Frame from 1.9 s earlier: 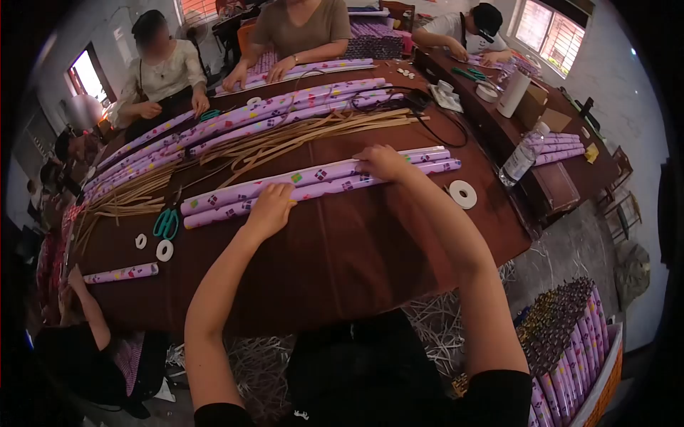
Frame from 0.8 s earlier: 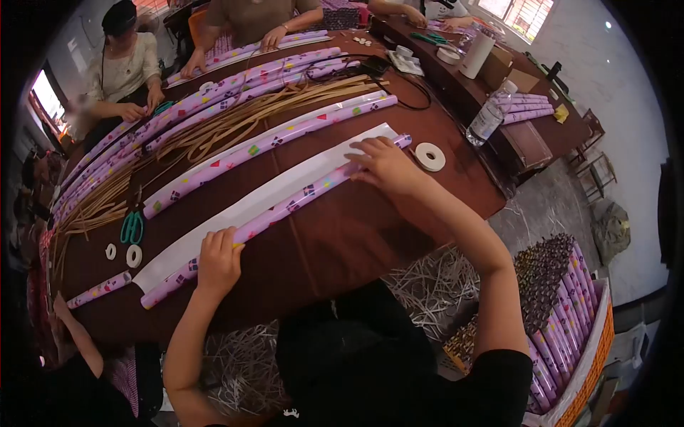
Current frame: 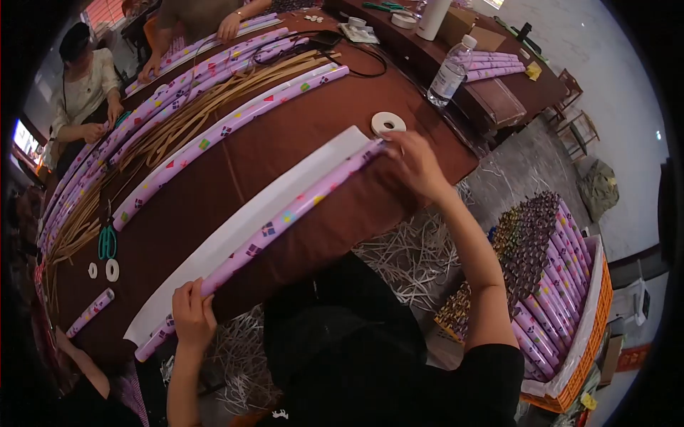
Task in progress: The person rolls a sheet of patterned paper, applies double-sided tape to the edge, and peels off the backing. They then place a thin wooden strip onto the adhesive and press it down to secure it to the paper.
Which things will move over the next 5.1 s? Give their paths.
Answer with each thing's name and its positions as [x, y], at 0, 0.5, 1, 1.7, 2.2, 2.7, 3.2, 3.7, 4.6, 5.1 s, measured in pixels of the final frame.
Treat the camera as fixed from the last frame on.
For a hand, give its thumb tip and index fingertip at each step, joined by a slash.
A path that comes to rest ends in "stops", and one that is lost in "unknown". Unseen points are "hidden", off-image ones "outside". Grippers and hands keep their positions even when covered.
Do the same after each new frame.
purple patterned paper sheet: [256, 230] [250, 219] [244, 223] [300, 246] [293, 248] [295, 240] [274, 254] [289, 238] [320, 217] [266, 245]
white double-sided tape roll: [388, 125] [388, 125] [386, 128] [380, 105] [384, 105] [384, 105] [384, 105] [384, 105] [305, 122] [192, 249]
left hand: [209, 299]/[202, 281] [198, 295]/[192, 277] [196, 298]/[191, 280] [237, 300]/[234, 279] [264, 284]/[259, 264] [273, 278]/[268, 254] [280, 272]/[267, 250] [276, 264]/[266, 244] [270, 260]/[264, 242] [270, 263]/[255, 243]
right hand: [392, 152]/[382, 134] [376, 145]/[376, 138] [386, 134]/[383, 115] [378, 115]/[363, 89] [381, 117]/[373, 75] [332, 251]/[317, 228] [331, 237]/[320, 219] [323, 235]/[318, 218] [306, 112]/[297, 120] [188, 229]/[196, 247]

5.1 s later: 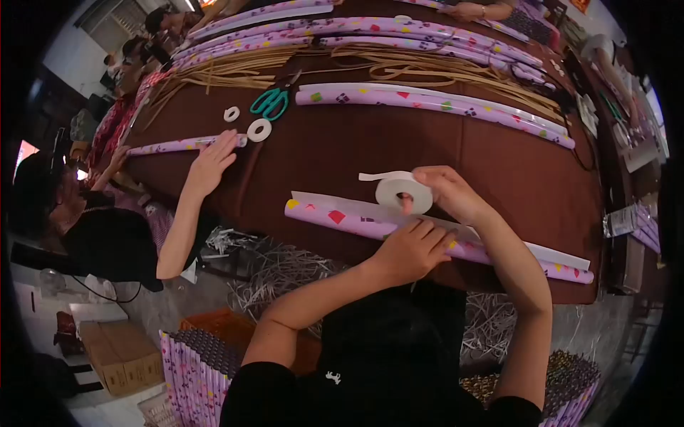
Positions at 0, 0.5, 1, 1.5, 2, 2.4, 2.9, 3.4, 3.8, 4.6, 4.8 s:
purple patterned paper sheet: [454, 241] [437, 240] [438, 245] [439, 243] [435, 242] stops
white double-sided tape roll: [404, 194] [398, 227] [400, 234] [397, 214] [397, 204] [399, 201] [401, 200] [401, 200] [402, 200] [531, 225] [547, 246]
left hand: [444, 257]/[450, 233] [356, 233]/[353, 211] [304, 214]/[301, 209] [296, 201]/[293, 201] [296, 192]/[294, 191] [296, 190]/[293, 189] [293, 191]/[291, 189] [299, 190]/[291, 191] [344, 220]/[346, 210] [359, 226]/[363, 207] [357, 227]/[363, 208]
right hand: [415, 175]/[405, 194] [404, 242]/[397, 228] [396, 256]/[389, 230] [391, 240]/[381, 229] [387, 230]/[379, 214] [384, 228]/[380, 211] [386, 227]/[379, 211] [381, 229]/[383, 212] [381, 228]/[380, 210] [507, 218]/[515, 202] [531, 245]/[547, 233]

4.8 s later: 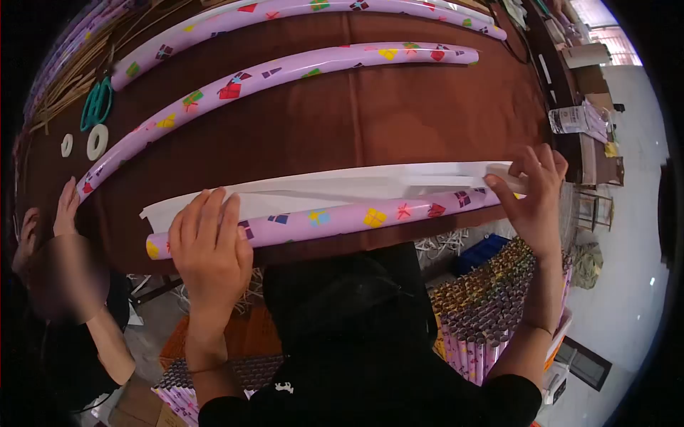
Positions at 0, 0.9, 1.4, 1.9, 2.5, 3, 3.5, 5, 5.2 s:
purple patterned paper sheet: [347, 207] [384, 203] [386, 205] [359, 202] [421, 197] [456, 192] [458, 189] [419, 178] [427, 179]
white double-sided tape roll: [513, 176] [483, 166] [478, 166] [474, 166] [540, 177] [558, 176] [555, 171] [554, 170] [559, 173]
left hand: [235, 229]/[231, 199] [231, 230]/[231, 198] [234, 229]/[232, 197] [448, 210]/[431, 188] [451, 201]/[443, 171] [448, 202]/[443, 172] [449, 200]/[443, 170] [532, 160]/[535, 157] [531, 164]/[536, 159]
right hand: [490, 177]/[510, 159] [460, 164]/[480, 147] [455, 162]/[476, 140] [455, 163]/[475, 142] [531, 187]/[539, 170] [545, 175]/[556, 168] [541, 167]/[556, 161] [546, 170]/[555, 164] [549, 177]/[561, 168]

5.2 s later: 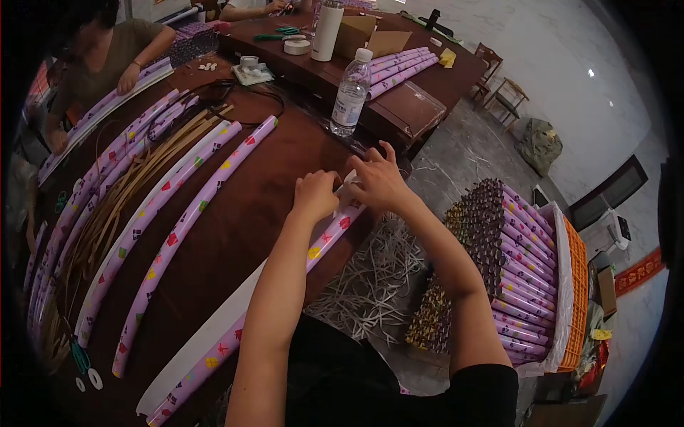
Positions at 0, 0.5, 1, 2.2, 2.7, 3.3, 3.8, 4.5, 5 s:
purple patterned paper sheet: [248, 302] [251, 295] [247, 288] [253, 275] [253, 280] [252, 285] [242, 316] [212, 343] [198, 367]
white double-sided tape roll: [353, 177] [364, 169] [366, 168] [359, 161] [359, 161] [359, 156] [359, 163] stops
left hand: [331, 197]/[335, 185] [338, 195]/[342, 185] [347, 183]/[343, 184] [346, 182]/[341, 182] [346, 178]/[342, 179] [349, 171]/[343, 170] [361, 132]/[367, 137] [206, 388]/[173, 377] [209, 387]/[186, 382]
right hand: [353, 189]/[354, 169] [358, 178]/[364, 160] [360, 176]/[363, 162] [358, 182]/[354, 178] [359, 182]/[358, 178] [352, 161]/[355, 141] [327, 256]/[318, 238] [334, 245]/[328, 224] [180, 381]/[158, 373]

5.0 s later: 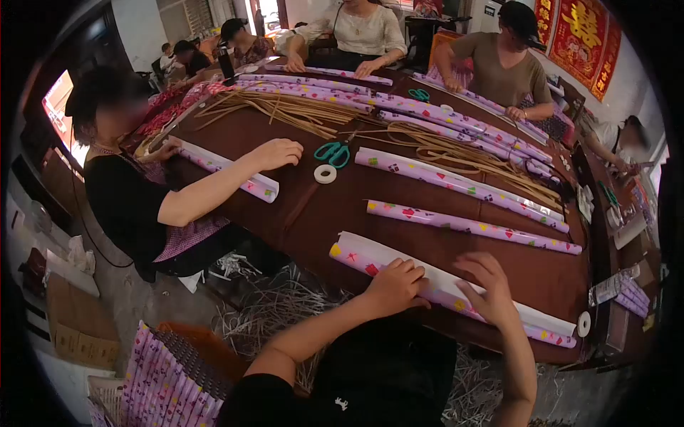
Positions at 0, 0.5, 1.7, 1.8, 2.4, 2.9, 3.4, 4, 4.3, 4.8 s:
purple patterned paper sheet: [449, 294] [432, 286] [457, 296] [457, 297] [457, 297] [458, 300] [457, 302] [478, 300] [485, 305] [488, 311]
left hand: [426, 307]/[422, 285] [425, 302]/[421, 281] [339, 236]/[330, 210] [340, 237]/[329, 210] [333, 234]/[333, 207] [338, 230]/[338, 216] [341, 230]/[340, 211] [426, 304]/[430, 291] [431, 305]/[442, 287] [433, 304]/[443, 289]
right hand: [457, 286]/[460, 266] [361, 241]/[354, 237] [349, 235]/[355, 234] [349, 236]/[355, 234] [351, 222]/[355, 223] [352, 221]/[355, 223] [353, 221]/[355, 222] [379, 190]/[378, 197] [398, 176]/[397, 183] unknown

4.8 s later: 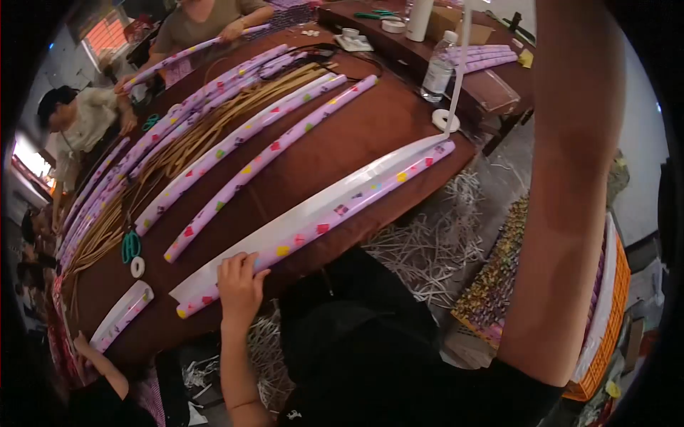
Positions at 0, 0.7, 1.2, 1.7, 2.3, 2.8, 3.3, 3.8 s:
purple patterned paper sheet: [315, 222] [318, 218] [312, 226] [299, 234] [297, 229] [309, 219] [306, 218] [293, 225]
left hand: [265, 271]/[255, 256] [262, 270]/[254, 254] [260, 272]/[252, 253] [257, 274]/[251, 251] [260, 268]/[252, 241] stops
right hand: [548, 34]/[545, 33] [432, 158]/[427, 132] [404, 188]/[400, 169] [404, 182]/[399, 164] [407, 171]/[397, 156] [409, 175]/[392, 163] [401, 177]/[389, 164] [313, 142]/[306, 135]

